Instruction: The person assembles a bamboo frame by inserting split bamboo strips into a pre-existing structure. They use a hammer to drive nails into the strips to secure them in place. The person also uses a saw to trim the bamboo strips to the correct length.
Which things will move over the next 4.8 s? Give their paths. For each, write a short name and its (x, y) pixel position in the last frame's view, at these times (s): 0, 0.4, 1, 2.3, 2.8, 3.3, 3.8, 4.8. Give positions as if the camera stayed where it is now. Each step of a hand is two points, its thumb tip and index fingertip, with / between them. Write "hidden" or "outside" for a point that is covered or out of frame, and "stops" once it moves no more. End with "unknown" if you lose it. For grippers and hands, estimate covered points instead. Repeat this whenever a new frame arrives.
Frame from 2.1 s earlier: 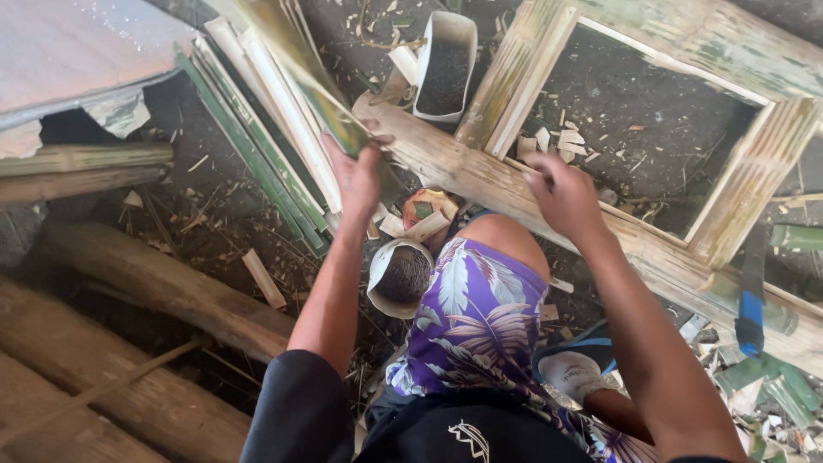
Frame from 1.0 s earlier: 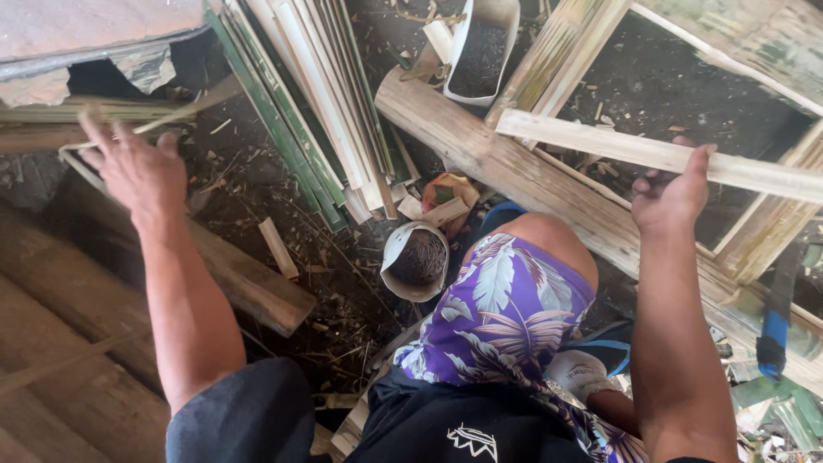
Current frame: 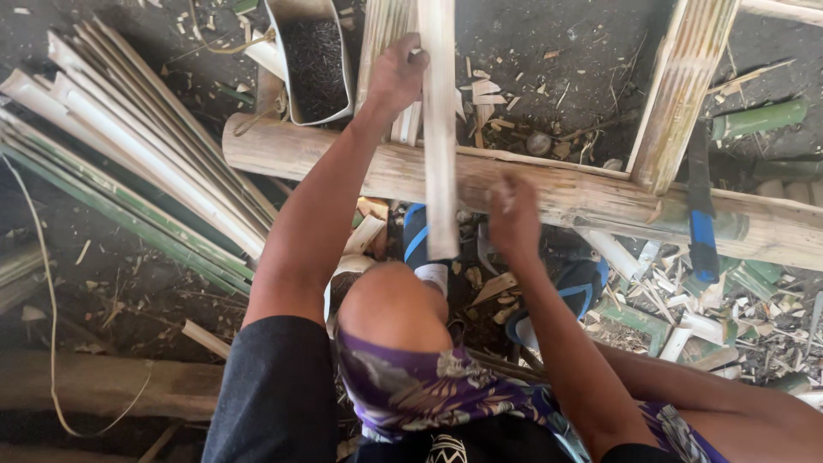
pale split bamboo slat: (438, 109) (439, 107) (439, 103) (448, 81) (512, 90) (631, 164) (645, 222) (653, 243)
blue-handled hand saw: (701, 216) (701, 216) (701, 216) (701, 216) (701, 216) (752, 234) (687, 229) (707, 225)
left hand: (423, 52)/(425, 43) (429, 61)/(429, 60) (430, 112)/(460, 109) (424, 141)/(461, 119) (531, 170)/(538, 123) (637, 187)/(612, 154) (680, 242)/(654, 200) (600, 284)/(595, 252)
right hand: (489, 194)/(498, 183) (421, 216)/(423, 217) (420, 210)/(415, 216) (433, 215)/(424, 220) (683, 231)/(663, 222) (715, 274)/(746, 258) (679, 280)/(701, 267) (693, 268)/(711, 268)

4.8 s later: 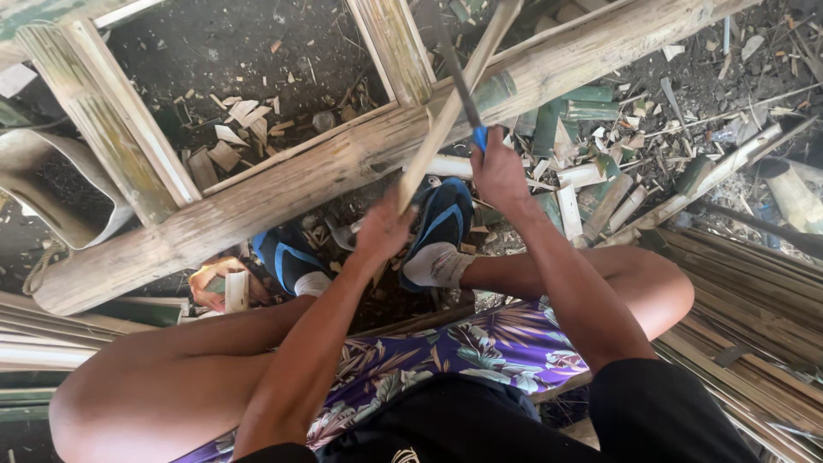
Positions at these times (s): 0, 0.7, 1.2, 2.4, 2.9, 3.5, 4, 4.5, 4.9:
pale split bamboo slat: (431, 148) (451, 129) (456, 141) (405, 162) (335, 90) (256, 74) (161, 110) (157, 116) (156, 119)
blue-handled hand saw: (468, 103) (467, 80) (478, 102) (477, 85) (482, 90) stops
left hand: (411, 210)/(397, 185) (435, 205)/(439, 183) (438, 213)/(445, 190) (404, 189)/(378, 166) (363, 161)/(333, 145) (270, 88)/(268, 81) (101, 205)/(97, 196) (128, 204)/(126, 199) (117, 199)/(114, 199)
right hand: (475, 146)/(490, 137) (481, 125)/(499, 109) (485, 138)/(505, 124) (493, 123)/(503, 96) (434, 207)/(424, 204) (293, 145)/(297, 133) (211, 156)/(215, 146) (205, 155)/(209, 140) (202, 156)/(207, 141)

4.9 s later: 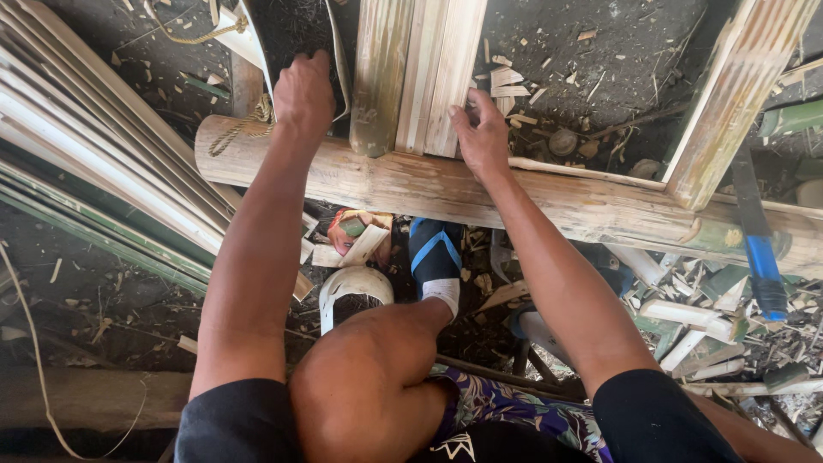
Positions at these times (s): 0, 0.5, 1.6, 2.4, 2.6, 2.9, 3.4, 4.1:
pale split bamboo slat: (458, 54) (460, 63) (460, 60) (462, 56) (461, 62) (461, 64) (461, 59) (462, 34)
claw hammer with black grip: (502, 256) (503, 261) (492, 201) (502, 190) (522, 215) (483, 184) (494, 203) (500, 179)
left hand: (321, 83)/(315, 78) (409, 110)/(416, 115) (438, 150)/(435, 149) (439, 153)/(434, 156) (425, 144)/(443, 141) (410, 137)/(453, 119) (414, 135)/(450, 117) (324, 81)/(323, 79)
right hand: (451, 110)/(460, 93) (497, 216)/(496, 211) (499, 254)/(510, 233) (503, 237)/(513, 222) (516, 259)/(519, 240) (486, 226)/(497, 220) (488, 243)/(492, 229) (499, 213)/(513, 212)

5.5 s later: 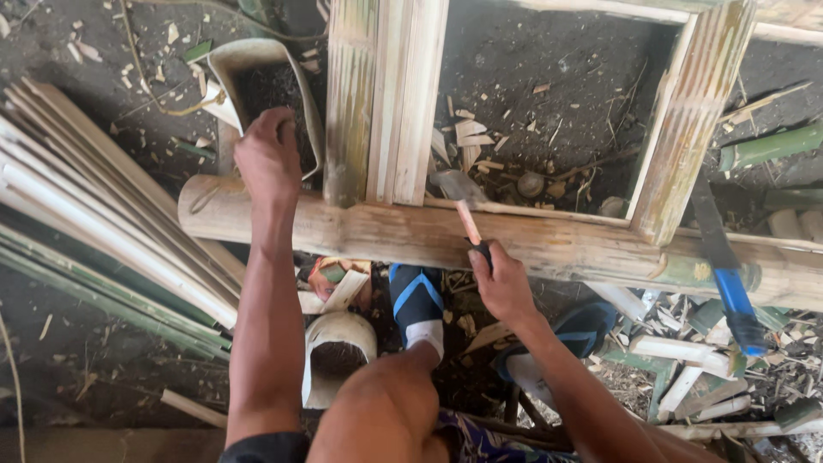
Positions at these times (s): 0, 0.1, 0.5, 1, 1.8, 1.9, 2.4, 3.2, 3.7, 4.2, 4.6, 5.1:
pale split bamboo slat: hidden hidden hidden hidden hidden hidden hidden hidden (66, 240) (111, 241) (447, 181) (445, 155)
claw hammer with black grip: (471, 228) (476, 208) (496, 49) (493, 14) (467, 16) (485, 1) (455, 93) (372, 181) stops
left hand: (285, 116)/(290, 110) (301, 100)/(304, 93) outside (429, 5)/outside (435, 94)/(416, 33) (433, 93)/(416, 30) (432, 117)/(405, 65) (184, 281)/(151, 291) (153, 298)/(159, 299) outside/(79, 174) (437, 194)/(469, 205) (436, 160)/(465, 168)
right hand: (473, 254)/(481, 255) (479, 238)/(488, 248) (502, 94)/(504, 95) (498, 55)/(501, 65) (480, 51)/(485, 61) (488, 42)/(487, 50) (462, 133)/(463, 145) (392, 218)/(394, 199) (411, 234)/(412, 218) (481, 232)/(471, 217) (487, 286)/(480, 265) (437, 268)/(428, 271)

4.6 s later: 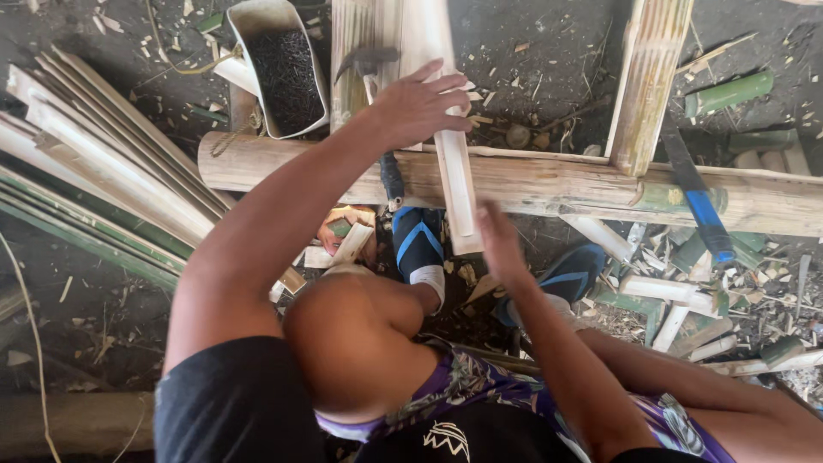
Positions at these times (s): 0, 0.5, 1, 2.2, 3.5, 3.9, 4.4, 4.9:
pale split bamboo slat: (445, 109) (441, 94) (439, 89) (470, 72) (599, 211) (613, 230) (691, 215) (641, 231)
blue-handled hand saw: (693, 189) (693, 189) (693, 189) (693, 189) (636, 206) (651, 206) (716, 194) (664, 204)
left hand: (437, 121)/(465, 132) (434, 103)/(459, 109) (417, 145)/(456, 120) (493, 178)/(500, 142) (638, 220)/(610, 190) (566, 264)/(552, 240) (618, 263)/(618, 233) (593, 278)/(597, 262)
right hand: (486, 205)/(478, 197) (440, 201)/(431, 208) (436, 201)/(425, 210) (531, 232)/(532, 229) (643, 257)/(656, 255) (655, 250)/(668, 251) (704, 236)/(726, 228) (671, 227)/(693, 224)

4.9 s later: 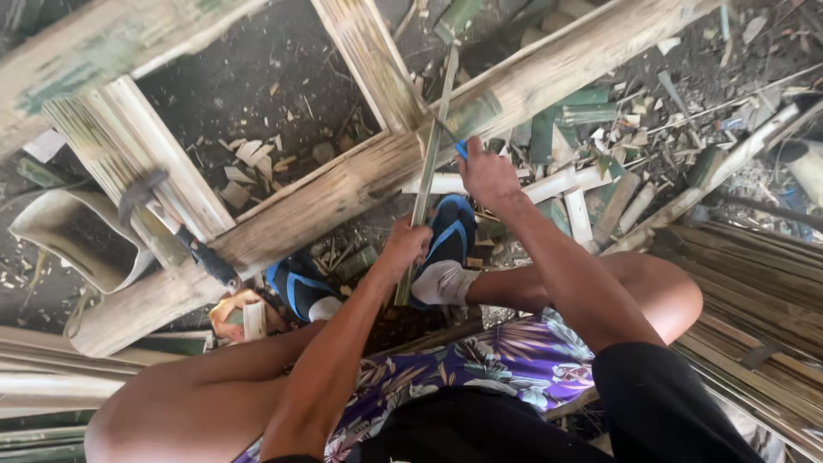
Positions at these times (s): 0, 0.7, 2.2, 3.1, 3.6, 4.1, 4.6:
pale split bamboo slat: (428, 174) (412, 206) (198, 148) (167, 157) (186, 154) stops
blue-handled hand saw: (447, 134) (453, 120) (403, 96) stops
claw hammer with black grip: (177, 229) (177, 229) (177, 229) (197, 206) (287, 220) (274, 230) (286, 219)
left hand: (429, 233)/(435, 214) (421, 218)/(426, 207) (143, 240)/(143, 237) (94, 224)/(91, 222) (241, 214)/(238, 216) (239, 212)/(239, 208) (218, 217)/(229, 182)
right hand: (457, 152)/(473, 137) (466, 152)/(483, 145) (233, 182)/(236, 168) (225, 241)/(217, 212) (304, 244)/(308, 236) (286, 250)/(290, 237) (302, 238)/(314, 236)

